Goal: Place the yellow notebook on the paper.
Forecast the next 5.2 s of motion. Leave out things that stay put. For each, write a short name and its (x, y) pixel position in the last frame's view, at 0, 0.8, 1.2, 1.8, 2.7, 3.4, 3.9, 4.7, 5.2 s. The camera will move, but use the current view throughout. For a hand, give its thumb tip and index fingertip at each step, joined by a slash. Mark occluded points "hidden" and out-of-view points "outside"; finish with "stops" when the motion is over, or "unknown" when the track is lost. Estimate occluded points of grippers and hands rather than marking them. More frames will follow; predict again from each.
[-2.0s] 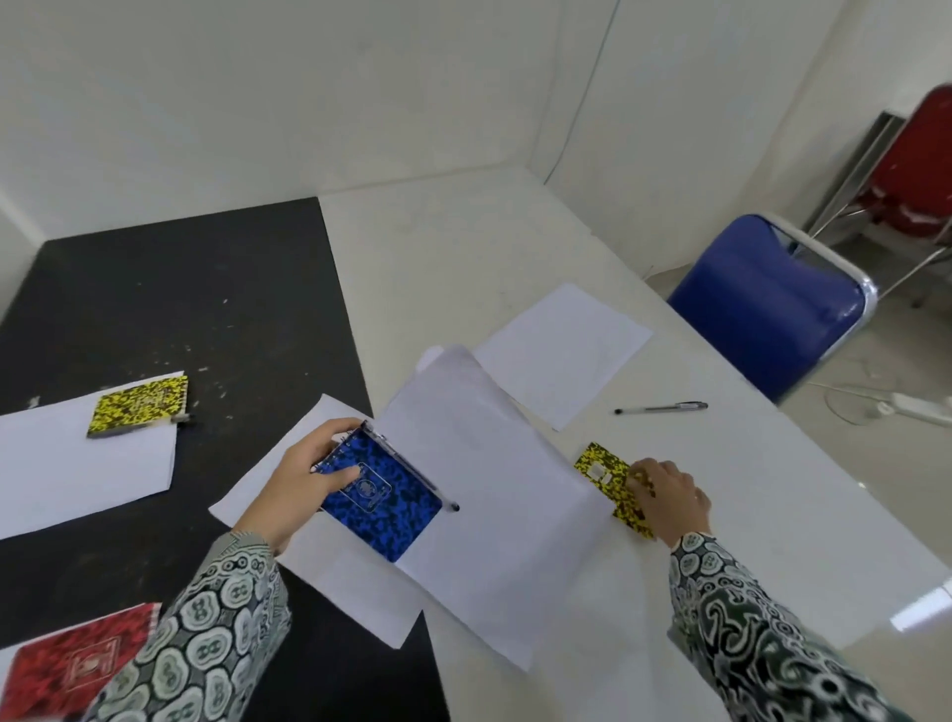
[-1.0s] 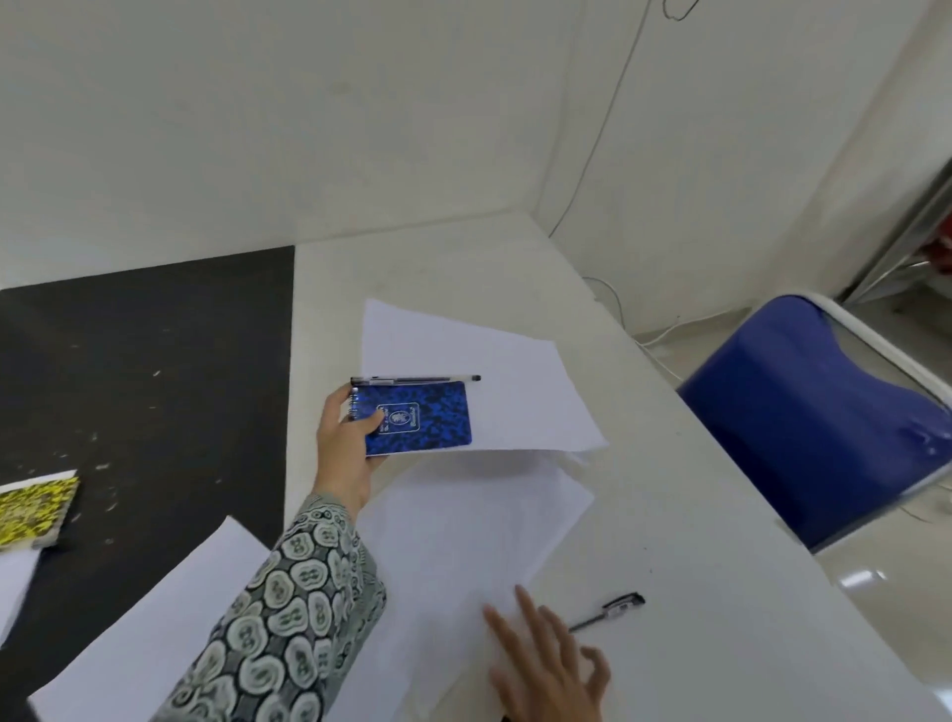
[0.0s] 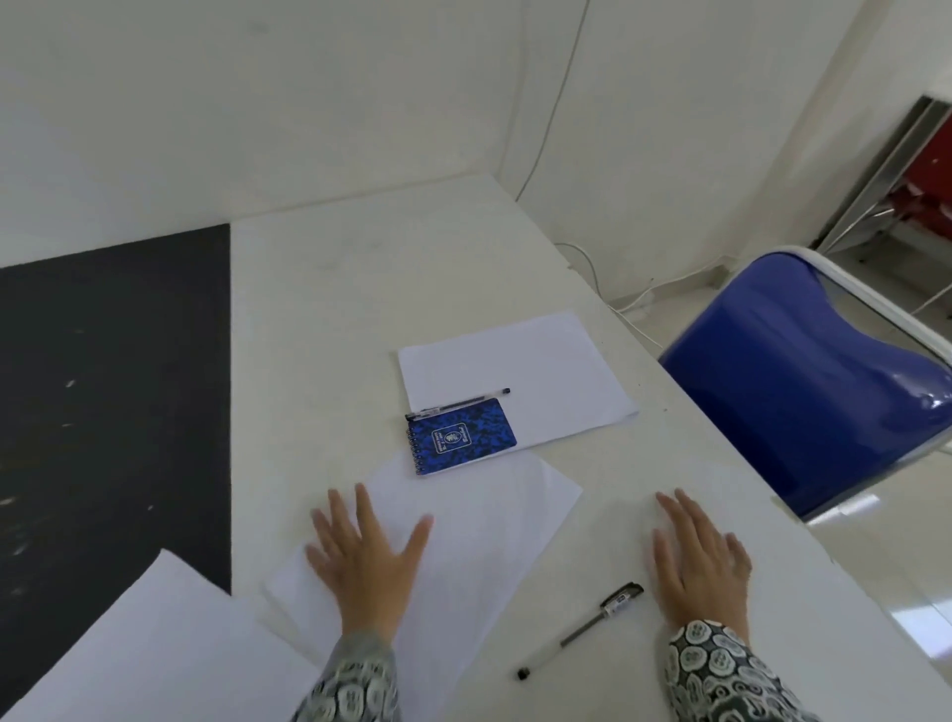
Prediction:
white paper sheet: (156, 655) (156, 655) (156, 655) (156, 655) outside outside (350, 701) outside outside
white paper sheet: (439, 558) (393, 711) (389, 685) outside (415, 655) hidden hidden hidden hidden
left hand: (431, 529)/(359, 491) outside outside/(296, 698) outside outside outside outside outside outside
right hand: (655, 537)/(651, 496) (384, 658)/(349, 605) (396, 571)/(398, 513) (426, 655)/(461, 560) outside outside outside outside outside

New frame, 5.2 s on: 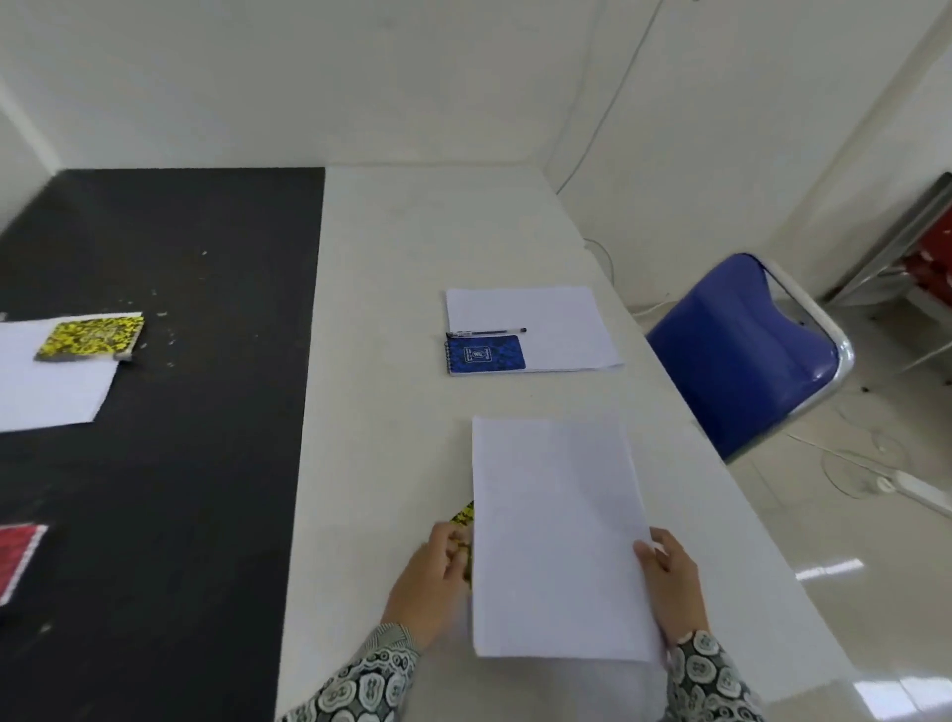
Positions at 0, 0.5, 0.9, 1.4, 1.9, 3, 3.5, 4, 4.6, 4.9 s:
white paper sheet: (559, 539) (675, 540) (672, 538) (671, 538) (652, 562) (550, 602) stops
yellow patterned notebook: (464, 539) (519, 564) (519, 564) (488, 545) (466, 592) (462, 600) (458, 594) stops
clear pen with black cap: (529, 467) (529, 467) (529, 467) (529, 467) hidden (561, 474) (509, 443) (436, 468) (471, 523) (444, 527)
left hand: (467, 543)/(465, 530) (546, 600)/(471, 502) (555, 601)/(515, 539) (417, 515)/(430, 499) (510, 620)/(435, 559) (472, 606)/(464, 576) (449, 605)/(426, 551) (444, 608)/(418, 551) stops
right hand: (646, 548)/(640, 537) (728, 506)/(712, 492) (722, 508)/(709, 493) (723, 511)/(709, 498) (688, 509)/(675, 504) (584, 472)/(564, 458) (541, 458)/(534, 452) (426, 479)/(430, 471) (509, 545)/(478, 524) (471, 538)/(451, 531)

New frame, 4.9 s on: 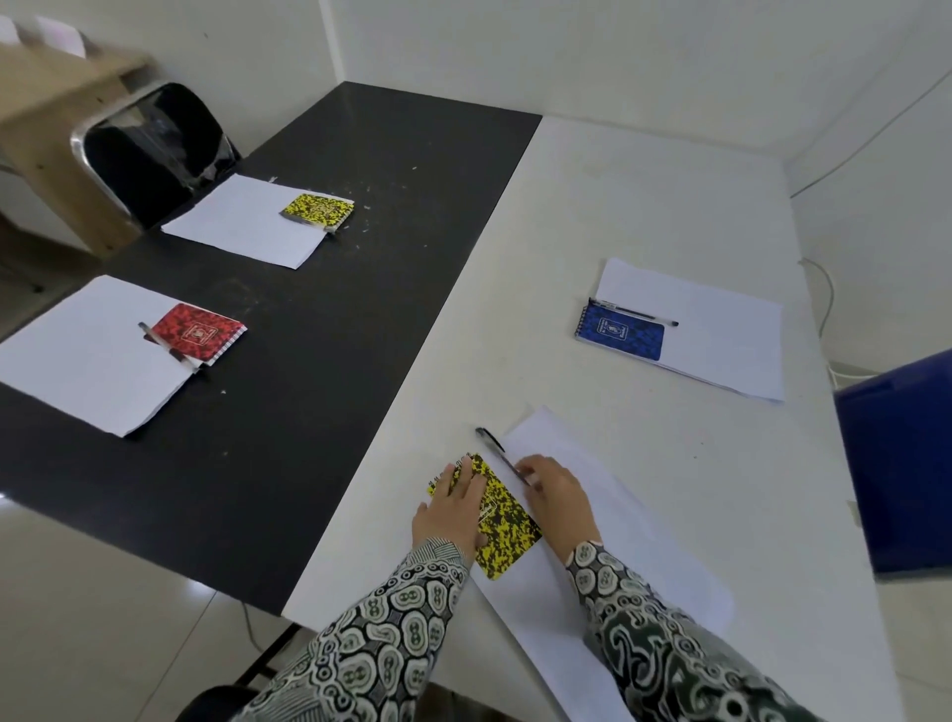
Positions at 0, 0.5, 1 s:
clear pen with black cap: (509, 462) (499, 474) (519, 494)
right hand: (529, 485)/(514, 470) (521, 502)/(509, 484) (545, 543)/(535, 506)

